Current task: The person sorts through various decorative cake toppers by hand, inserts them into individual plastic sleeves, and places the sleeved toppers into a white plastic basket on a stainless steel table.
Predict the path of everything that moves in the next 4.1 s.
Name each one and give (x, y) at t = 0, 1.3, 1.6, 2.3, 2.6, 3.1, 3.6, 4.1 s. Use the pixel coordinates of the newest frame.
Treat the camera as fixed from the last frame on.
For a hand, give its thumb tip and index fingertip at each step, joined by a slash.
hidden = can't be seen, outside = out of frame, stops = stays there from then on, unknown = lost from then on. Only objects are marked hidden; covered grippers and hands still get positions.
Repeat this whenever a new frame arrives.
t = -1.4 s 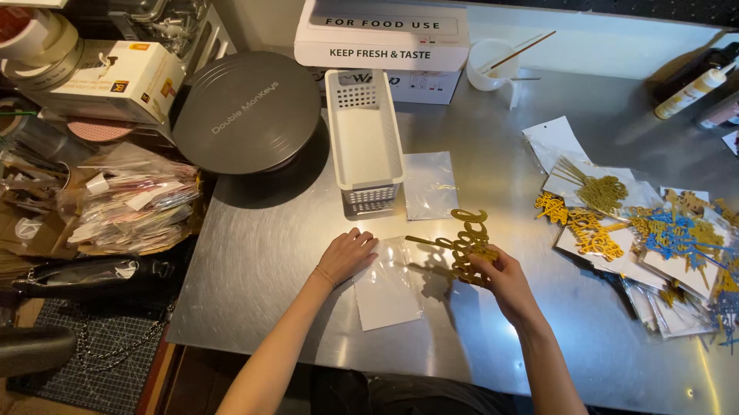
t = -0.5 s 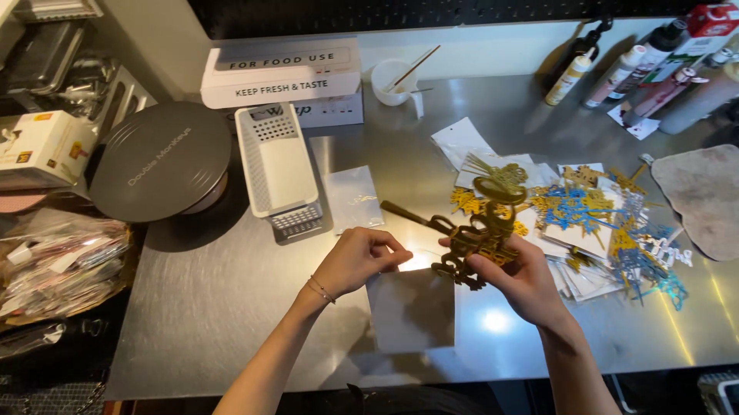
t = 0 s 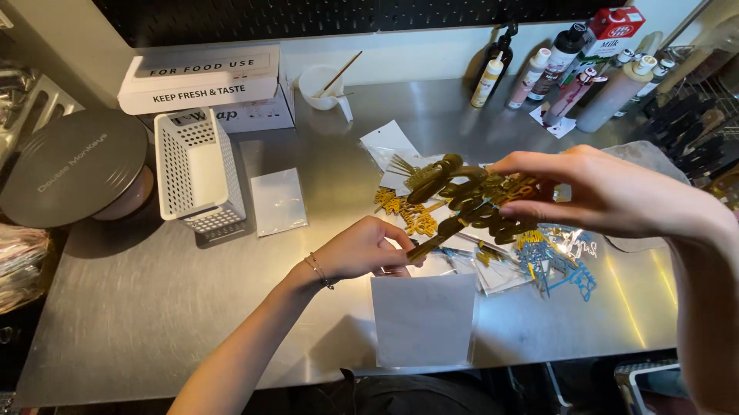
bunch of gold and teal script toppers: (473, 201) (437, 227) (441, 228) (437, 231) (436, 249) (436, 238) (421, 225) (421, 207)
clear sleeve with white backing card: (424, 316) (441, 281) (446, 303) (436, 300) (433, 307) (427, 287) (391, 263) (391, 258)
left hand: (409, 259)/(410, 265) (413, 250)/(437, 236) (427, 239)/(431, 241) (422, 246)/(429, 242) (405, 251)/(415, 254) (411, 236)/(419, 235) (407, 217)/(400, 199) (376, 242)/(376, 231)
right hand: (510, 220)/(482, 185) (457, 228)/(447, 214) (456, 219)/(458, 207) (455, 221)/(455, 210) (447, 243)/(443, 237) (449, 239)/(448, 240) (437, 230)/(427, 223) (426, 209)/(417, 199)

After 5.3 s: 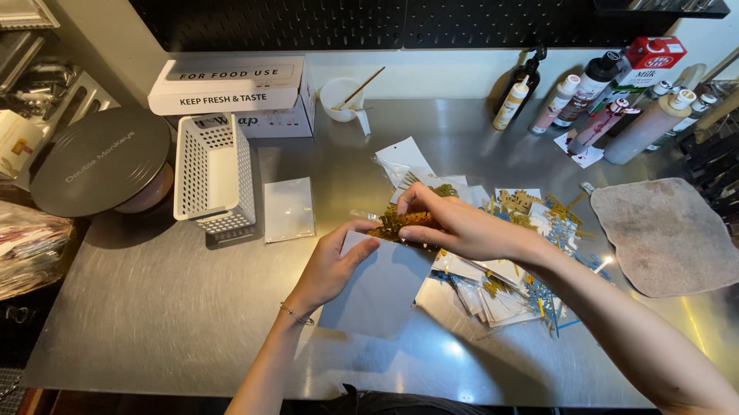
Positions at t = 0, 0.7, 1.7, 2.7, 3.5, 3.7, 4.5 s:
bunch of gold and teal script toppers: (402, 227) (403, 239) (393, 241) (387, 214) (360, 245) (386, 236) (396, 253)
clear sleeve with white backing card: (379, 285) (377, 286) (381, 272) (381, 217) (345, 246) (374, 242) (400, 261)
left hand: (377, 241)/(380, 225) (367, 222)/(383, 222) (364, 237)/(367, 225) (380, 252)/(339, 191) (383, 289)/(392, 286) (409, 294)/(408, 280) (368, 226)/(363, 225)
right hand: (402, 235)/(403, 221) (413, 239)/(411, 235) (411, 237)/(406, 233) (420, 217)/(402, 215) (432, 254)/(429, 249) (437, 231)/(432, 227) (433, 213)/(421, 214)

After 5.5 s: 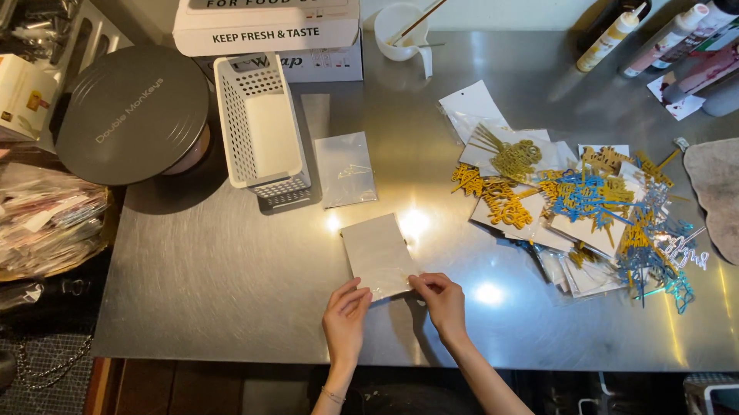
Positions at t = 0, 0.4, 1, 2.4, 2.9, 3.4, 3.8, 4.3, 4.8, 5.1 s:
bunch of gold and teal script toppers: hidden hidden (223, 258) (246, 252) stops
clear sleeve with white backing card: (380, 257) (372, 256) (228, 261) (238, 256) stops
sleeved bunch of gold glitter toppers: (510, 156) (510, 156) (510, 156) (503, 156) (470, 240) (241, 281) (301, 276) (336, 254) (334, 245) (334, 245)
sleeved gold Happy Birthday topper: (506, 205) (506, 205) (506, 205) (506, 205) (506, 205) (506, 205) (506, 205) (495, 210) (435, 273) (422, 281)
left hand: (368, 296)/(370, 291) (350, 292)/(339, 290) (191, 280)/(185, 276) (490, 173)/(506, 164) (410, 242)/(423, 225) (218, 275)/(214, 273) (300, 254)/(288, 232) (355, 225)/(354, 210) (415, 269)/(408, 247) (401, 259)/(405, 246)
right hand: (412, 279)/(412, 285) (408, 280)/(413, 279) (398, 279)/(392, 264) (597, 242)/(582, 234) (501, 237)/(496, 233) (461, 243)/(458, 239) (470, 238)/(469, 236) (509, 239)/(505, 226) (445, 272)/(448, 269) (487, 237)/(495, 241)

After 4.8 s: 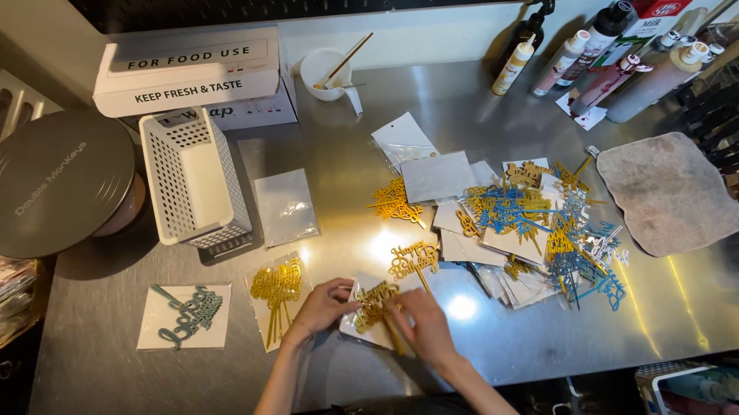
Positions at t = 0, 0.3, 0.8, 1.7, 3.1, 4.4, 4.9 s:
loose gold Happy Birthday topper: (413, 259) (414, 259) (419, 260) (415, 257) (391, 261) (391, 267) (391, 267)
loose gold Happy Birthday topper: (393, 202) (393, 202) (393, 202) (393, 202) (393, 202) (378, 205) (406, 227)
left hand: (363, 307)/(356, 284) (353, 296)/(356, 282) (410, 275)/(405, 250) (416, 253)/(412, 236) (357, 216)/(356, 215) (370, 229)/(363, 197) (406, 231)/(390, 212)
right hand: (387, 309)/(390, 306) (432, 264)/(440, 267) (420, 289)/(425, 290) (429, 280)/(418, 273) (393, 264)/(414, 245) (394, 250)/(404, 233) (402, 243)/(406, 226)

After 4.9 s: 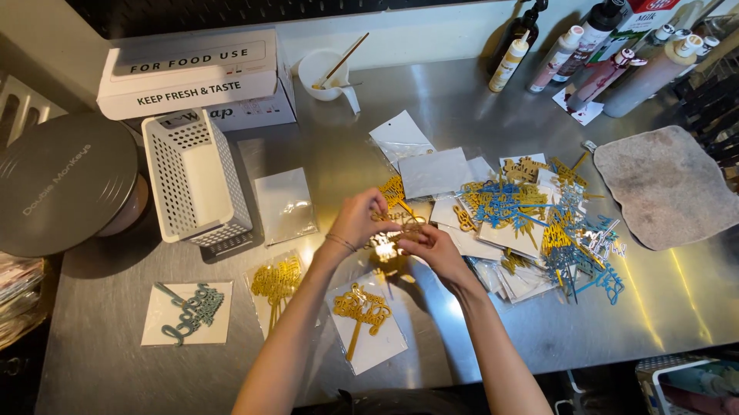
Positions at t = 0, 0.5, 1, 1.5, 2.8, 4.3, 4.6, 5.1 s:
loose gold Happy Birthday topper: (390, 270) (426, 293) (459, 371) (460, 289) (428, 246) (417, 252) (375, 258) (316, 274)
loose gold Happy Birthday topper: (396, 227) (481, 261) (476, 281) (507, 287) (460, 240) (451, 255) (389, 269) (292, 291)
left hand: (400, 232)/(384, 213) (458, 376)/(438, 304) (477, 395)/(474, 387) (472, 317)/(479, 317) (422, 241)/(414, 236) (396, 256)/(407, 224) (357, 253)/(365, 240) (331, 320)/(301, 290)
right hand: (397, 244)/(401, 227) (472, 262)/(478, 267) (473, 277)/(472, 281) (481, 266)/(475, 275) (454, 235)/(460, 209) (427, 240)/(423, 230) (384, 243)/(378, 229) (327, 259)/(326, 244)

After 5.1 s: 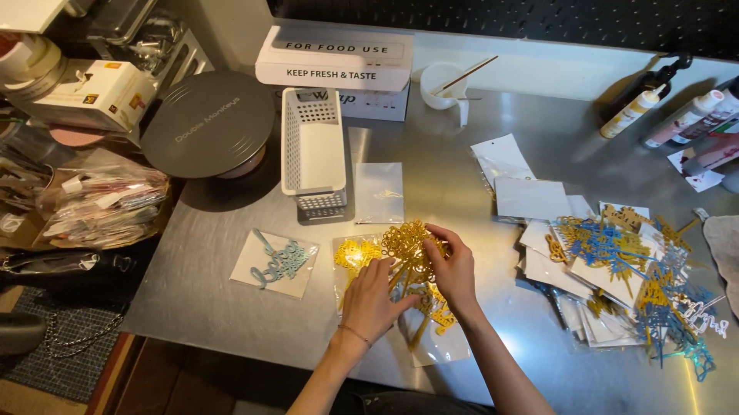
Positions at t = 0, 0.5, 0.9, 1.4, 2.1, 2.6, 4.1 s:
loose gold Happy Birthday topper: (412, 251) (368, 249) (373, 242) (381, 257) (493, 288) (486, 288) (711, 320)
loose gold Happy Birthday topper: (416, 250) (372, 248) (375, 243) (382, 257) (494, 288) (489, 288) (714, 321)
left hand: (416, 297)/(394, 262) (360, 278)/(360, 262) (349, 271)/(362, 249) (359, 274)/(369, 263) (451, 298)/(448, 285) (455, 258)/(458, 261) (589, 243)/(547, 213)
right hand: (427, 240)/(427, 227) (384, 246)/(383, 232) (387, 242)/(389, 231) (386, 253)/(386, 246) (497, 292)/(501, 285) (496, 286)/(500, 276) (699, 317)/(703, 316)

